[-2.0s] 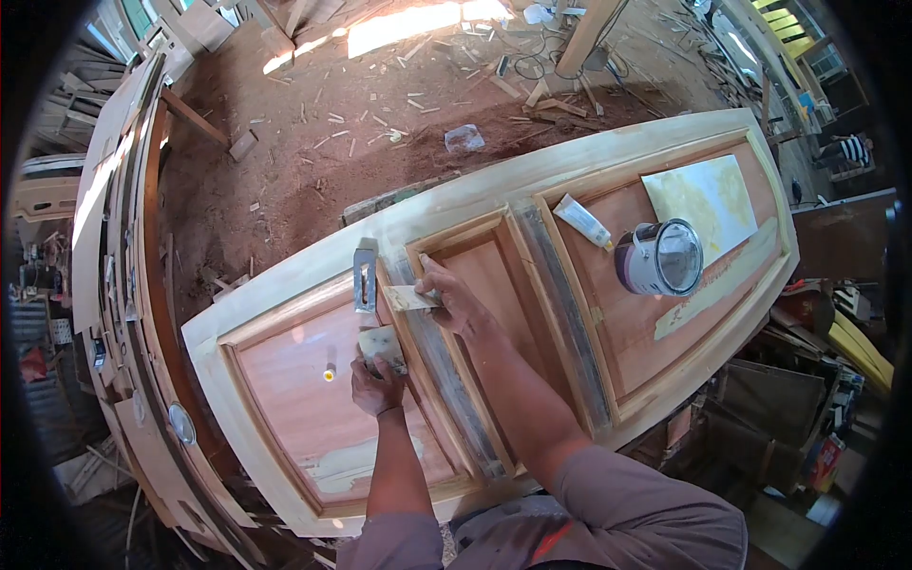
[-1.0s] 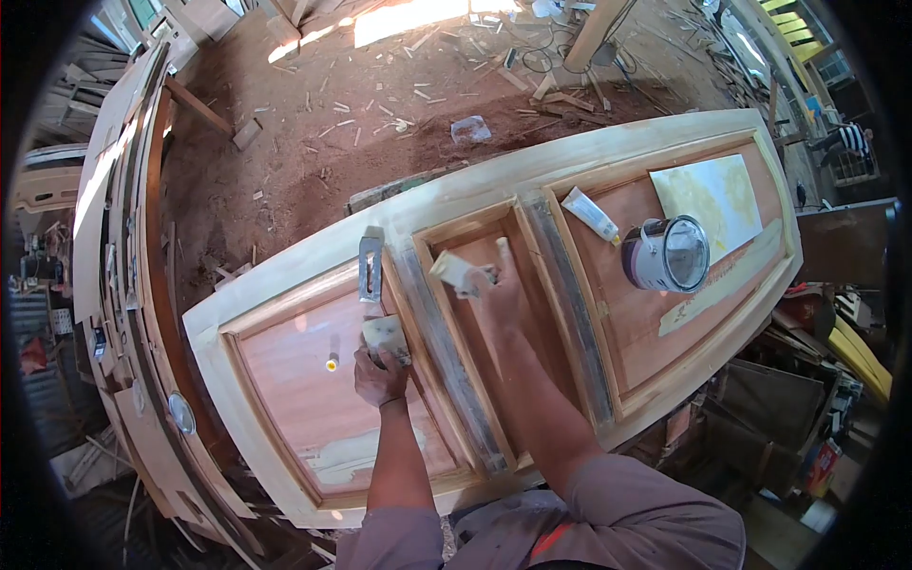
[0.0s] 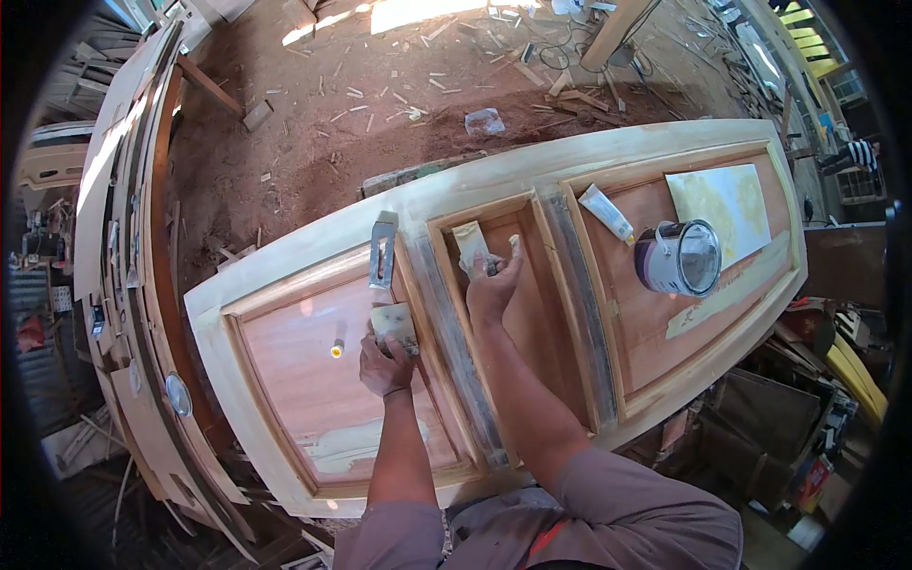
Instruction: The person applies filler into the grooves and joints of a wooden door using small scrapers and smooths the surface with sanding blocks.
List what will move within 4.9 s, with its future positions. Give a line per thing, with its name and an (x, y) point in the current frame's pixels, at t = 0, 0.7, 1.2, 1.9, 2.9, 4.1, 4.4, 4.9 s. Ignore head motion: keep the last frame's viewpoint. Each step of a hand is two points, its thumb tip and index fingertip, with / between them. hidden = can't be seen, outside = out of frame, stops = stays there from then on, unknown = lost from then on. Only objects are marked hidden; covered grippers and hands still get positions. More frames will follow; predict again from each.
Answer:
narrow filler-coated scraper blade: (473, 247) (472, 249) (469, 250) (511, 266) (404, 480) (280, 409) (231, 351) (209, 330)
wider metal scraper blade: (393, 326) (394, 328) (393, 327) (391, 328) (359, 469) (313, 486) (286, 484) (272, 469)
left hand: (389, 334)/(376, 339) (388, 334)/(376, 339) (389, 334)/(375, 337) (391, 335)/(379, 336) (370, 491)/(371, 484) (314, 498)/(312, 497) (285, 491)/(283, 491) (271, 478)/(272, 477)
right hand: (475, 256)/(514, 238) (476, 258)/(513, 238) (474, 257)/(504, 239) (522, 274)/(548, 251) (391, 491)/(406, 450) (274, 421)/(271, 379) (222, 366)/(235, 329) (206, 314)/(210, 321)

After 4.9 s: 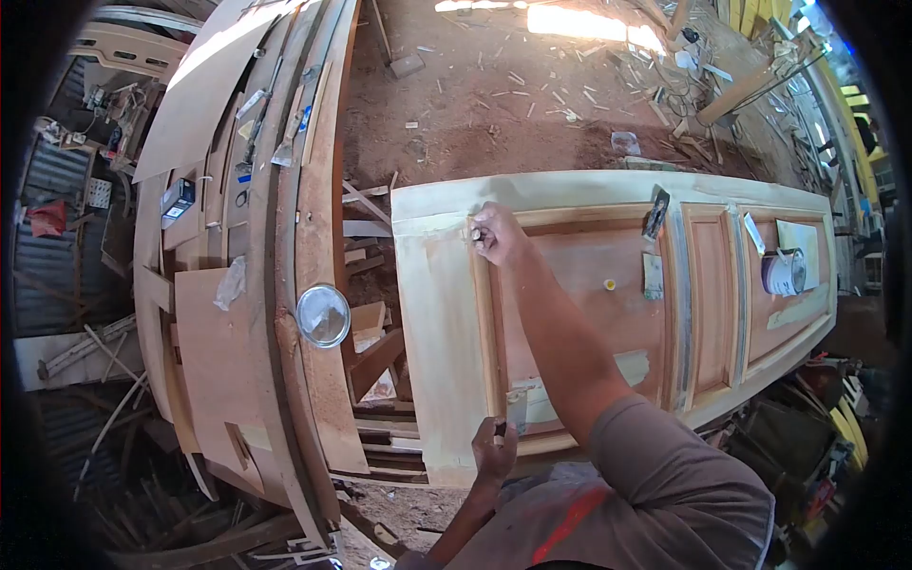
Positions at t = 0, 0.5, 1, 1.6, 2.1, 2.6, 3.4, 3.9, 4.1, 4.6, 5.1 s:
narrow filler-coated scraper blade: (473, 231) (492, 253) (485, 252) (485, 265) (478, 255) (476, 256) (490, 251) (497, 265) (520, 290) (578, 430) (688, 446)
wider metal scraper blade: (514, 412) (498, 423) (496, 420) (500, 418) (499, 418) (493, 422) (493, 422) (493, 423) (484, 416) (563, 426) (628, 469)
left hand: (512, 423)/(506, 423) (495, 436)/(489, 433) (491, 434)/(486, 432) (496, 433)/(492, 432) (496, 432)/(490, 431) (490, 434)/(484, 433) (490, 436)/(485, 434) (490, 435)/(485, 434) (479, 429)/(476, 427) (567, 448)/(566, 444) (639, 467)/(633, 463)
right hand: (478, 212)/(484, 221) (494, 246)/(492, 233) (482, 264)/(484, 229) (477, 268)/(472, 258) (482, 260)/(475, 249) (471, 255)/(468, 241) (490, 264)/(484, 230) (499, 268)/(491, 254) (522, 308)/(511, 290) (583, 432)/(581, 401) (681, 455)/(688, 434)

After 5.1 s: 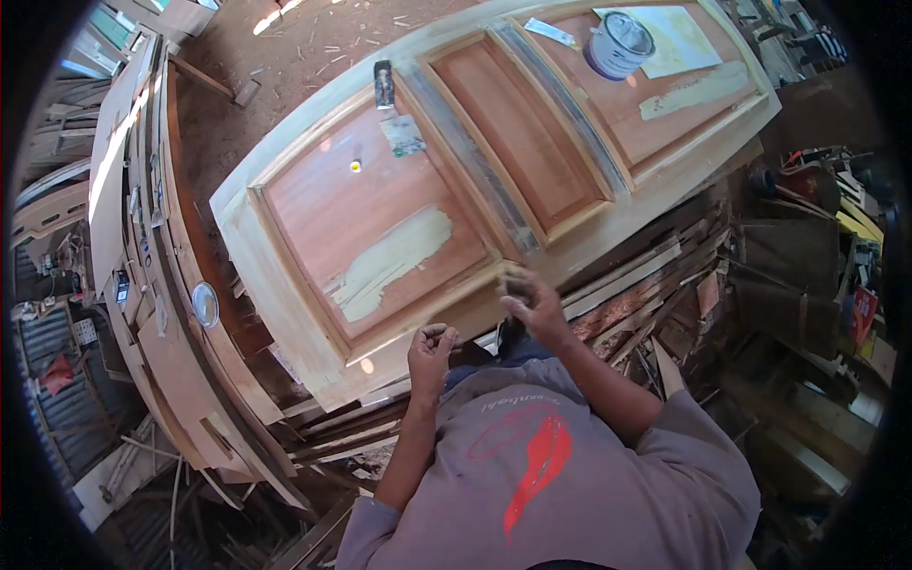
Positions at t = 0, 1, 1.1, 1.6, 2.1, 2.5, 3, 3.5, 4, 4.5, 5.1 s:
narrow filler-coated scraper blade: (516, 286) (545, 304) (544, 303) (563, 305) (523, 312) (503, 297) (476, 294) (477, 290) (508, 296) (517, 257) (507, 237)
wider metal scraper blade: (436, 336) (460, 346) (453, 345) (455, 342) (456, 340) (462, 328) (462, 287) (464, 297) (436, 323) (425, 331) (419, 337)
left hand: (449, 331)/(445, 327) (469, 348)/(465, 343) (461, 351)/(459, 346) (461, 349)/(458, 344) (463, 348)/(461, 343) (470, 334)/(471, 325) (461, 320)/(458, 313) (463, 325)/(461, 317) (425, 341)/(425, 331) (417, 347)/(416, 339) (410, 353)/(411, 344)
right hand: (505, 300)/(510, 271) (531, 311)/(543, 293) (530, 313)/(540, 295) (556, 310)/(565, 299) (521, 310)/(534, 310) (515, 293)/(505, 281) (462, 303)/(488, 276) (455, 305)/(473, 278) (501, 307)/(496, 265) (519, 285)/(492, 256) (506, 265)/(500, 262)

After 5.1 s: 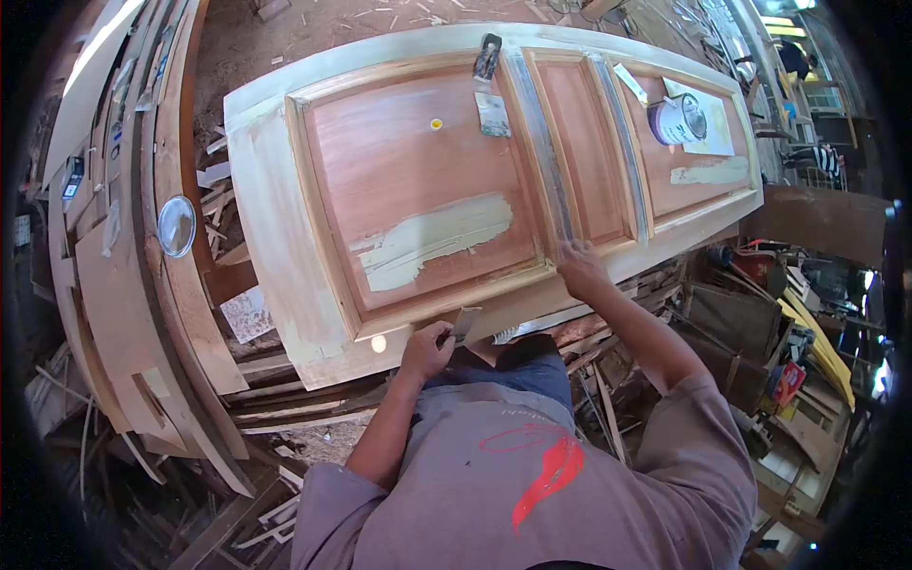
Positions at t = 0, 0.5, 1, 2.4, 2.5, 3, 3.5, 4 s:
narrow filler-coated scraper blade: (573, 248) (568, 252) (567, 252) (578, 276) (583, 275) (576, 275) (578, 278) (580, 268)
wider metal scraper blade: (465, 323) (465, 324) (462, 325) (489, 329) (489, 328) (495, 323) stops
left hand: (453, 339)/(452, 329) (451, 339)/(451, 329) (449, 340)/(449, 331) (474, 341)/(475, 330) (475, 342)/(475, 330) (481, 338)/(481, 327) stops
right hand: (567, 273)/(558, 268) (561, 276)/(555, 269) (566, 276)/(554, 271) (579, 300)/(566, 270) (579, 295)/(571, 265) (571, 296)/(566, 272) (574, 294)/(575, 265) (577, 292)/(565, 265)

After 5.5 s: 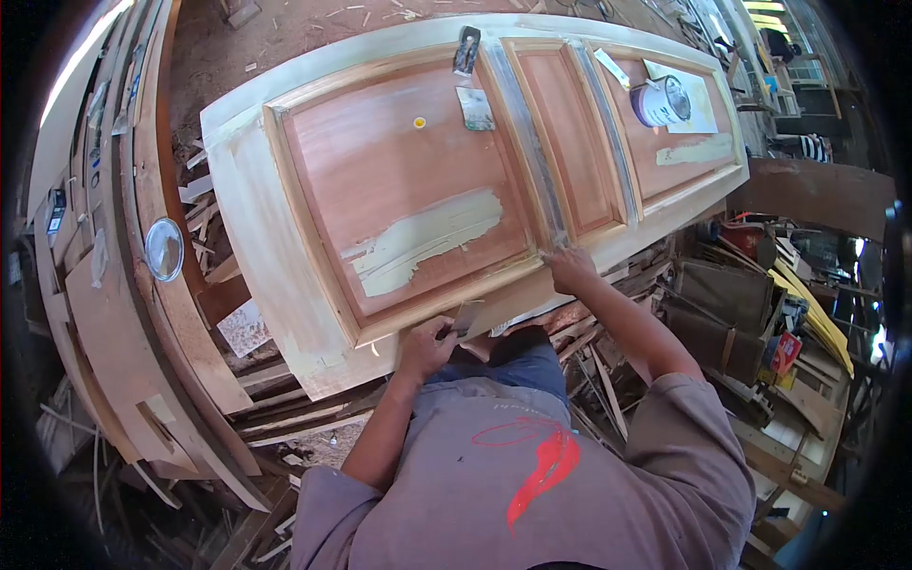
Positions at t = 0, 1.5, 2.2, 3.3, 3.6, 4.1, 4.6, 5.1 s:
narrow filler-coated scraper blade: (559, 251) (561, 245) (639, 226) (651, 213) (637, 207) (650, 211) (666, 217) (705, 228)
wider metal scraper blade: (466, 316) (480, 315) (507, 275) (613, 270) (618, 256) (569, 232) (637, 222) (653, 219)
left hand: (454, 334)/(453, 324) (467, 331)/(466, 320) (502, 293)/(499, 285) (619, 287)/(609, 284) (619, 274)/(610, 269) (572, 258)/(568, 253) (646, 245)/(642, 246) (583, 357)/(574, 363)
right hand: (561, 275)/(548, 261) (559, 264)/(549, 258) (632, 244)/(626, 219) (651, 229)/(640, 218) (635, 226)/(628, 221) (631, 227)/(627, 223) (672, 229)/(656, 216) (701, 232)/(706, 224)

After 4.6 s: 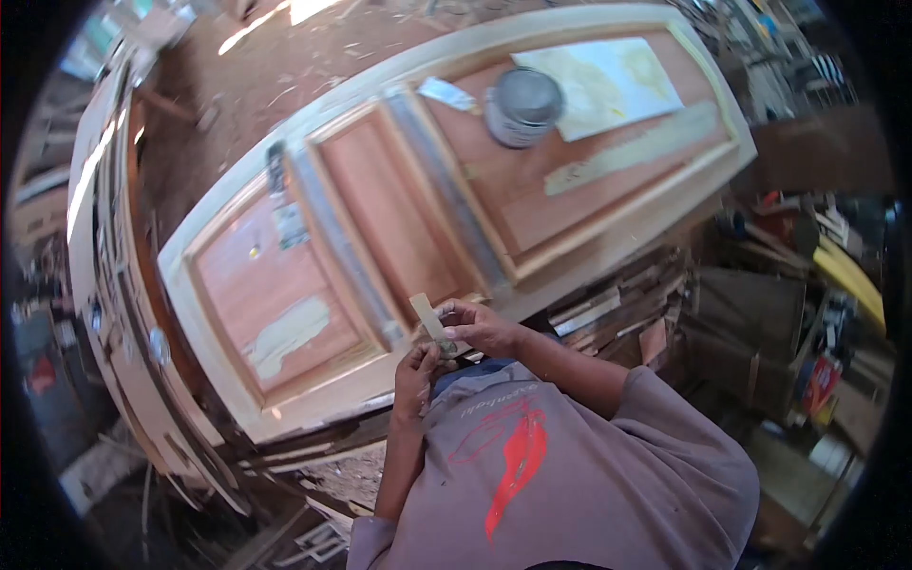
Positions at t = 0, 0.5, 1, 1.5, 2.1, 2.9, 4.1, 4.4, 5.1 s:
narrow filler-coated scraper blade: (446, 313) (650, 263) (645, 259) (528, 294) (482, 318) (518, 263) (524, 262) (528, 263) (556, 279)
wider metal scraper blade: (428, 318) (453, 310) (480, 301) (509, 291) (464, 318) (443, 366) (404, 378) (410, 367) (429, 375)
left hand: (434, 347)/(442, 344) (440, 441)/(433, 445) (451, 409)/(441, 407) (527, 325)/(521, 316) (475, 345)/(472, 334) (454, 365)/(451, 361) (409, 381)/(403, 371) (429, 376)/(409, 357) (442, 382)/(430, 366)
right hand: (447, 332)/(431, 314) (642, 270)/(654, 255) (642, 262)/(641, 255) (529, 292)/(511, 286) (473, 337)/(465, 316) (517, 283)/(520, 252) (528, 271)/(530, 266) (525, 254)/(527, 270) (569, 294)/(551, 278)

